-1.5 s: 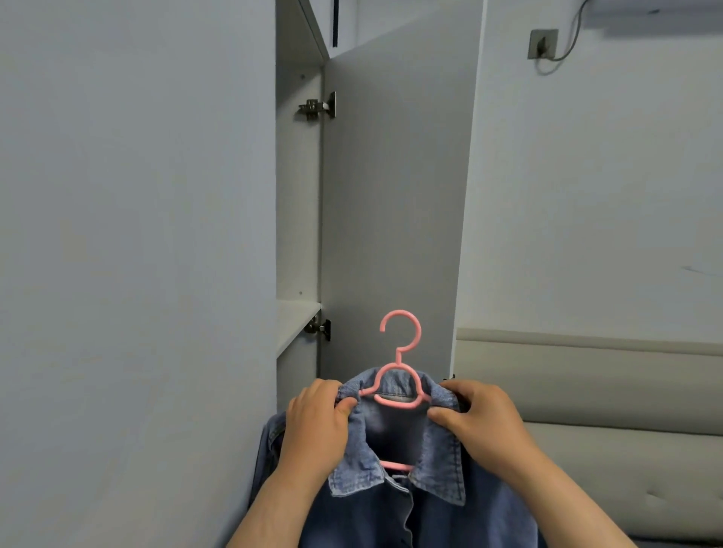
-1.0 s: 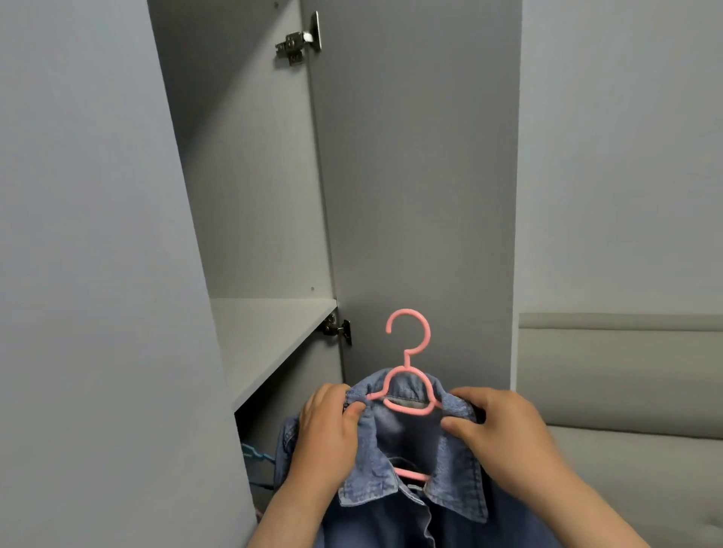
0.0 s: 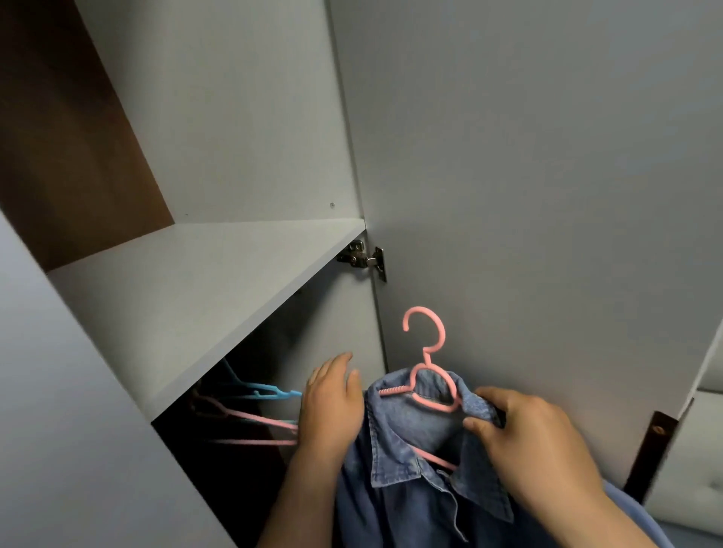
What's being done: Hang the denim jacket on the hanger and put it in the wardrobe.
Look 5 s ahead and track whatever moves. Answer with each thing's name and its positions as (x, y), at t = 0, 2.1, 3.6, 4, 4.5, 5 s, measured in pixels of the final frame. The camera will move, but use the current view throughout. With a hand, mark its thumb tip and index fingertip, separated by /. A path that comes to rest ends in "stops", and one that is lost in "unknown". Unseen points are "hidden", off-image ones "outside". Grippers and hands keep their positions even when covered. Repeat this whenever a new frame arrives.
blue denim jacket: (435, 508) (300, 349) (314, 368) (340, 419) stops
pink plastic hanger: (429, 368) (273, 299) (273, 329) stops
left hand: (347, 370)/(349, 355) (221, 327)/(222, 316) (291, 361)/(280, 357) (342, 422)/(331, 404) (376, 429)/(355, 405) (423, 442)/(411, 407)
right hand: (466, 420)/(465, 405) (304, 329)/(301, 318) (328, 363)/(321, 350) (375, 407)/(369, 382) (397, 423)/(393, 393) (463, 475)/(459, 436)

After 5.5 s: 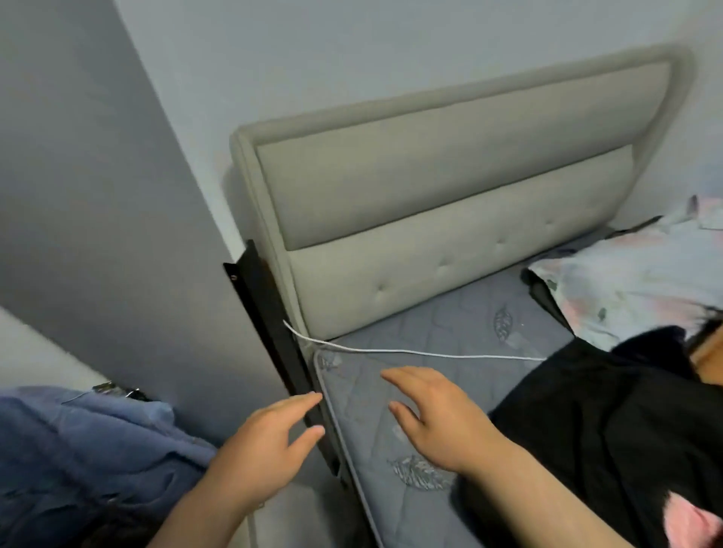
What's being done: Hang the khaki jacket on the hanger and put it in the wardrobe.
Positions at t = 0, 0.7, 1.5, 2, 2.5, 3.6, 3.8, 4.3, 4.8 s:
left hand: (330, 427)/(324, 390) (533, 405)/(547, 375) outside outside outside outside outside outside outside
right hand: (393, 406)/(384, 376) (690, 537)/(709, 490) outside unknown

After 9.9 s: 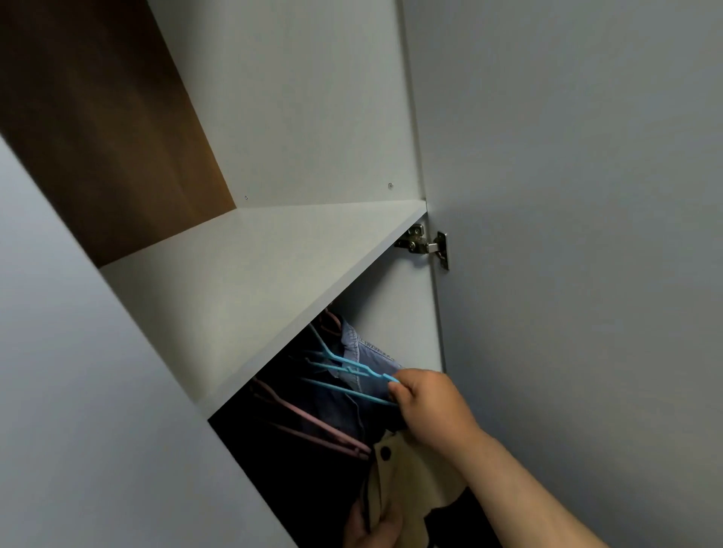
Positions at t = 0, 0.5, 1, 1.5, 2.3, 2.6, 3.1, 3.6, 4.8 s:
khaki and black jacket: (416, 492) outside hidden hidden hidden hidden hidden hidden hidden
blue plastic hanger: (345, 369) (407, 500) hidden hidden hidden hidden hidden hidden hidden
left hand: (406, 502)/(372, 476) outside unknown
right hand: (390, 380)/(399, 397) outside unknown

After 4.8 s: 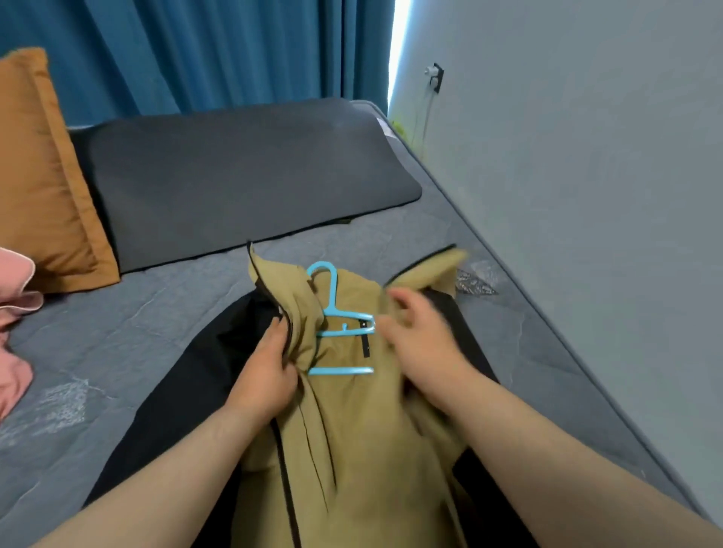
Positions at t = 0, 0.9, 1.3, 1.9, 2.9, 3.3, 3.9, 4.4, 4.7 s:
khaki and black jacket: (350, 435) outside outside outside outside outside outside outside outside
left hand: (294, 358)/(292, 308) outside outside outside outside outside outside outside/(343, 484) outside/(334, 499)
right hand: (380, 318)/(386, 294) outside outside outside outside outside outside outside (354, 545)/(341, 523)

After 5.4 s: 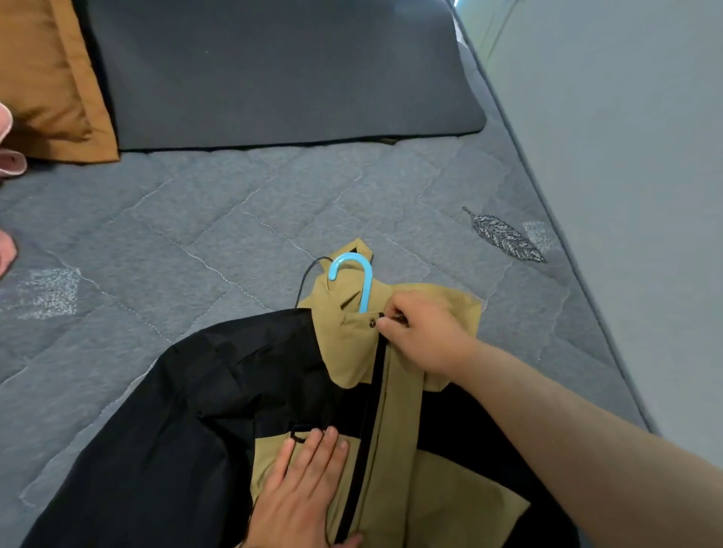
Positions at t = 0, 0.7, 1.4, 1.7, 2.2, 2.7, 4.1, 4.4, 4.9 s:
khaki and black jacket: (356, 463) (356, 450) (363, 483) outside hidden hidden hidden hidden hidden
blue plastic hanger: (366, 292) (366, 292) (377, 287) (430, 317) hidden hidden hidden hidden hidden
left hand: (360, 524)/(341, 430) (375, 414)/(329, 342) (380, 438)/(343, 352) (213, 433)/(172, 318) unknown
right hand: (379, 321)/(389, 325) (382, 312)/(387, 327) (380, 302)/(382, 319) (568, 339)/(566, 386) unknown

